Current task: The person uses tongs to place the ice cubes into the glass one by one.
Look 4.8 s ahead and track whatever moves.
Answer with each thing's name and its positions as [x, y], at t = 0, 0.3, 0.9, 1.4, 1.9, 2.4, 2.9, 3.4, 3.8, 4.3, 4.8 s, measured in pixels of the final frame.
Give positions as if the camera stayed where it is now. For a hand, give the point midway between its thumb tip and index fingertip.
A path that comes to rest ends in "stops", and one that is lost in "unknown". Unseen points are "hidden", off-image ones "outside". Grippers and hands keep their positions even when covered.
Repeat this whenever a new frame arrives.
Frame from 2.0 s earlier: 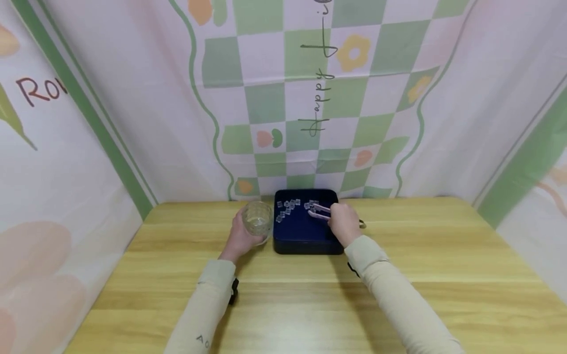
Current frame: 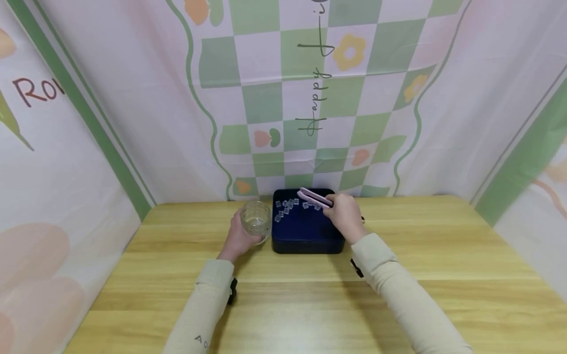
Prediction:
pink and dark tongs: [326, 204] [315, 203] [290, 213] [288, 217] [287, 219] [287, 217] [300, 207] [306, 214] [306, 221] stops
clear ice cube: [300, 193] [287, 193] [260, 206] [258, 212] [257, 213] hidden hidden hidden hidden hidden hidden
right hand: [337, 205] [324, 205] [300, 214] [297, 217] [296, 220] [296, 219] [309, 209] [316, 214] [317, 220] stops

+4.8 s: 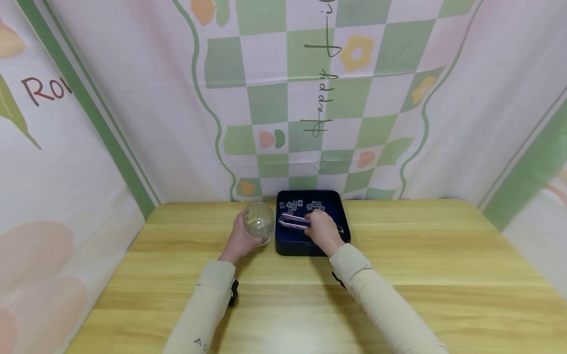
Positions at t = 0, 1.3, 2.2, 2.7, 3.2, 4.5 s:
pink and dark tongs: [307, 224] [309, 224] [312, 223] [314, 223] [317, 218] [295, 217]
clear ice cube: [282, 219] [284, 219] [286, 219] [289, 219] [289, 211] [263, 210]
right hand: [317, 224] [319, 224] [323, 223] [324, 223] [328, 218] [305, 218]

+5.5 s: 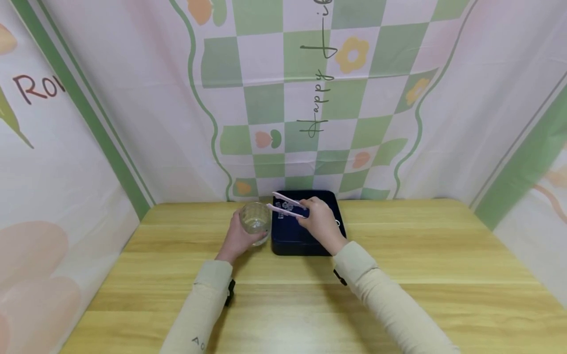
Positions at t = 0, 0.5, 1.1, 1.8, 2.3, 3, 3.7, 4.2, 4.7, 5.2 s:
pink and dark tongs: [300, 209] [313, 206] [310, 214] [308, 216] [305, 215] [311, 219] [320, 215] [321, 206] [318, 202] [297, 208]
clear ice cube: [286, 211] [286, 211] [286, 211] [286, 211] [286, 211] [288, 212] [295, 209] [292, 195] [286, 189] [264, 198]
right hand: [310, 210] [323, 207] [321, 215] [319, 217] [316, 216] [322, 219] [331, 216] [331, 208] [325, 201] [306, 208]

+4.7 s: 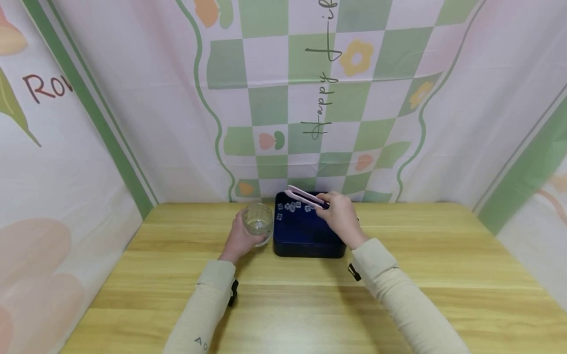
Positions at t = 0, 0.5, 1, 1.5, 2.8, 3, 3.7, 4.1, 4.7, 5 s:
pink and dark tongs: [321, 204] [300, 209] [289, 221] [288, 223] [307, 215] [307, 218] [306, 220] [303, 221] stops
clear ice cube: [289, 190] [266, 199] [258, 215] hidden hidden hidden hidden hidden hidden hidden
right hand: [327, 203] [309, 210] [298, 224] [297, 225] [316, 216] [317, 219] [317, 222] stops

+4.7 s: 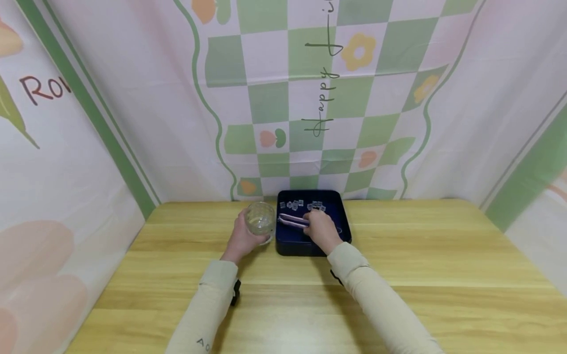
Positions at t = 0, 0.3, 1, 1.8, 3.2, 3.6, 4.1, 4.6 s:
pink and dark tongs: [306, 223] [306, 223] [320, 217] [314, 209] [293, 222] [293, 222] [302, 210] [323, 203]
clear ice cube: [282, 217] [283, 217] [293, 206] [283, 196] [262, 213] hidden hidden hidden
right hand: [316, 223] [317, 223] [331, 217] [324, 209] [302, 223] [302, 224] [311, 211] [332, 203]

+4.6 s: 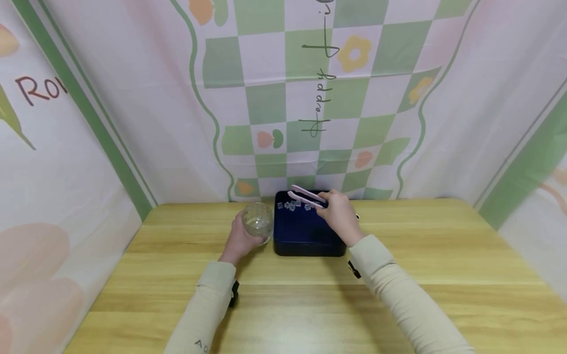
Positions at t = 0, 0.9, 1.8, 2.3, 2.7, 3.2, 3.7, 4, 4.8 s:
pink and dark tongs: [321, 203] [335, 212] [334, 214] [334, 215] [334, 212] [329, 205] [318, 204] [305, 209] [290, 221]
clear ice cube: hidden hidden [318, 209] [316, 209] [312, 203] [303, 192] [287, 190] [275, 196] [259, 213]
right hand: [329, 203] [347, 215] [348, 215] [346, 217] [345, 217] [339, 204] [326, 204] [315, 209] [298, 223]

